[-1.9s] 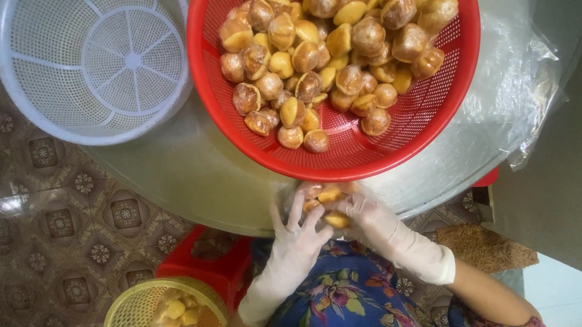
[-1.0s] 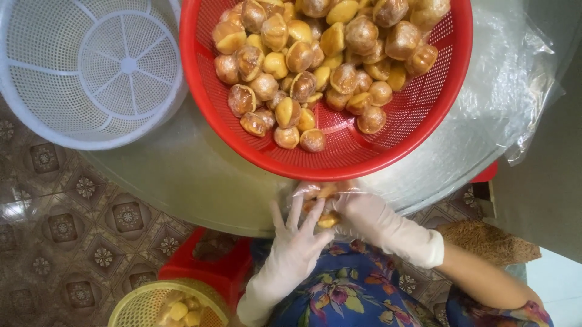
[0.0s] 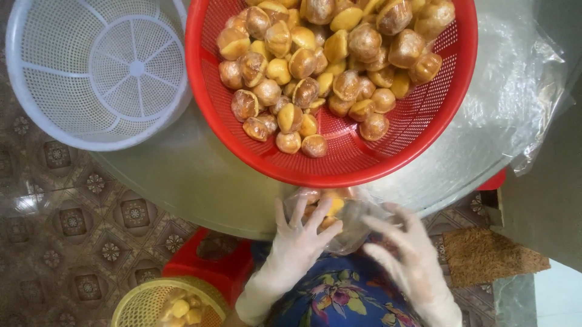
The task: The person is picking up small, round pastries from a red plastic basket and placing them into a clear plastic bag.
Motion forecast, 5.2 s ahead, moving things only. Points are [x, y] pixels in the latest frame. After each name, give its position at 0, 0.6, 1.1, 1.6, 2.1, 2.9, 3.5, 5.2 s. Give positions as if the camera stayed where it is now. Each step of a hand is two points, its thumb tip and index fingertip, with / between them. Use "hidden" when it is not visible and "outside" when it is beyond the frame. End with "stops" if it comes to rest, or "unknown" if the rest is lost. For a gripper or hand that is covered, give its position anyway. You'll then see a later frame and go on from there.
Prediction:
round golden pastry: [289, 118] [289, 118] [298, 156] [312, 213] [346, 215] [352, 209] hidden hidden
left hand: [320, 237]/[334, 220] [326, 239]/[327, 235] [295, 128]/[291, 116] [331, 221]/[346, 203] [353, 227]/[345, 202] [346, 215]/[346, 206] [338, 211]/[335, 219] [306, 225]/[319, 185]
right hand: [367, 250]/[363, 221] [361, 233]/[356, 217] [361, 226]/[361, 203] [364, 224]/[365, 202] [368, 226]/[368, 206] [371, 224]/[373, 203] [363, 236]/[365, 210] [318, 213]/[316, 207]

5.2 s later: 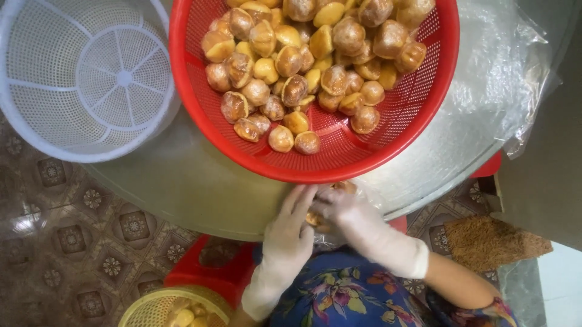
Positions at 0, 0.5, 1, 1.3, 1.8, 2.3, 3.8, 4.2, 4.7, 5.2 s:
round golden pastry: [334, 80] [334, 80] [334, 83] [334, 86] [341, 139] [357, 117] [364, 113] [356, 121] [349, 138] [361, 131]
round golden pastry: [295, 91] [295, 91] [295, 91] [295, 91] [295, 91] [295, 91] [296, 180] [293, 171] [280, 162] [329, 208]
left hand: [303, 224]/[313, 183] [305, 216]/[310, 198] [294, 221]/[297, 205] [294, 221]/[295, 205] [295, 216]/[297, 206] [286, 165]/[300, 154] [303, 195]/[303, 152] [301, 185]/[291, 146] [289, 174]/[279, 133] [331, 220]/[326, 189]
right hand: [314, 211]/[313, 206] [380, 135]/[365, 112] [333, 102]/[319, 82] [338, 100]/[319, 80] [340, 145]/[328, 125] [341, 128]/[339, 96] [352, 132]/[348, 93] [336, 139]/[339, 121] [348, 144]/[325, 122] [338, 232]/[326, 185]

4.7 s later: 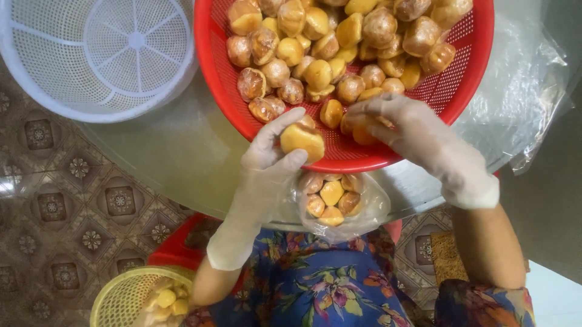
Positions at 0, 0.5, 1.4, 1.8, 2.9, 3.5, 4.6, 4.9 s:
clear plastic bag of pastries: [341, 203] [341, 203] [325, 204] [327, 204] [341, 202] [340, 203] [338, 201] [335, 200]
round golden pastry: [367, 130] [380, 125] [380, 125] [380, 125] [377, 125] [373, 129] [358, 151] [373, 197]
round golden pastry: [302, 142] [342, 196] [320, 193] hidden hidden hidden hidden hidden
left hand: [310, 154]/[302, 113] [342, 210]/[339, 178] [327, 203]/[304, 178] [307, 189]/[310, 175] [331, 181]/[322, 166] [340, 183]/[328, 179] [347, 173]/[337, 159] [331, 178]/[326, 170]
right hand: [368, 134]/[349, 108] [349, 221]/[344, 172] [332, 216]/[321, 185] [328, 183]/[323, 158] [386, 123]/[379, 115] [373, 142]/[366, 111] [354, 178]/[337, 134] [379, 208]/[358, 185]

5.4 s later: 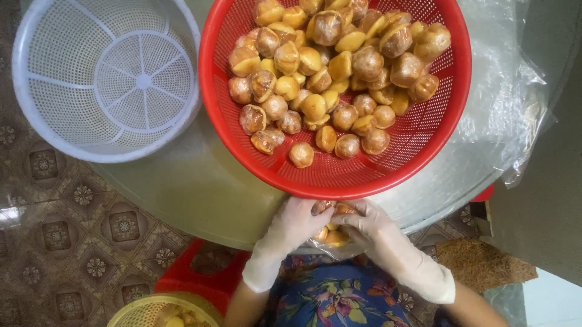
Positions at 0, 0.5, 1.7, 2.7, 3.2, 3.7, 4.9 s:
clear plastic bag of pastries: [335, 227] [337, 227] [333, 227] [346, 226] [356, 227] [360, 228] [342, 232]
round golden pastry: [364, 125] [364, 125] [364, 125] [364, 125] [364, 125] [364, 125] [353, 207]
left hand: [333, 210]/[329, 200] [337, 211]/[330, 203] [337, 214]/[335, 196] [333, 215]/[327, 202] [345, 203]/[352, 200] [343, 207]/[355, 201] [315, 239]/[319, 236]
right hand: [338, 229]/[328, 216] [343, 214]/[343, 222] [344, 222]/[357, 204] [379, 207]/[387, 198] [378, 206]/[384, 210] [389, 207]/[391, 200] [362, 211]/[340, 188]

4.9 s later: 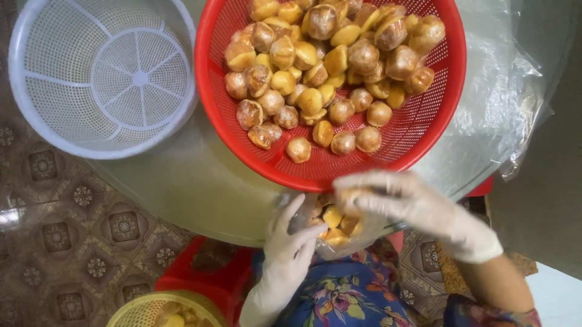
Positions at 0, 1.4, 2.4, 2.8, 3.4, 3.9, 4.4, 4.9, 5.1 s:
round golden pastry: [350, 200] [321, 203] hidden hidden hidden hidden hidden hidden hidden
round golden pastry: [323, 134] [323, 134] [320, 133] [315, 143] [337, 228] [330, 233] hidden hidden hidden
left hand: [313, 233]/[318, 230] [304, 227]/[309, 198] [323, 230]/[319, 208] [316, 223]/[313, 204] [317, 243]/[321, 231] [316, 249]/[310, 231] [330, 259]/[328, 223] [330, 246]/[330, 233] [325, 239]/[330, 235]
right hand: [360, 203]/[337, 181] [316, 211]/[320, 203] [315, 133]/[314, 132] [320, 157]/[303, 135] [338, 248]/[332, 222] [330, 249]/[339, 221] [329, 242]/[343, 227] [354, 222]/[346, 218] [363, 162]/[356, 156]

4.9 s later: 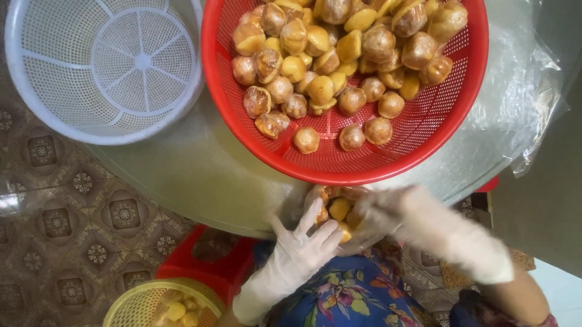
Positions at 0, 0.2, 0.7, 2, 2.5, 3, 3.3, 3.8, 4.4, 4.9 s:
round golden pastry: [352, 137] [352, 137] [348, 134] [340, 205] [338, 214] [339, 212] hidden hidden hidden hidden
left hand: [336, 241]/[337, 228] [332, 233]/[337, 229] [340, 247]/[343, 226] [331, 236]/[346, 227] [328, 230]/[342, 227] [329, 234]/[342, 227] [327, 241]/[344, 229] [336, 241]/[349, 220] [331, 247]/[349, 216] [333, 254]/[351, 215]
right hand: [364, 217]/[355, 212] [376, 155]/[367, 148] [347, 144]/[345, 135] [343, 217]/[346, 219] [334, 234]/[333, 207] [346, 212]/[351, 208] [349, 212]/[352, 211] [340, 249]/[348, 208] [393, 123]/[380, 117] [371, 128]/[375, 118]

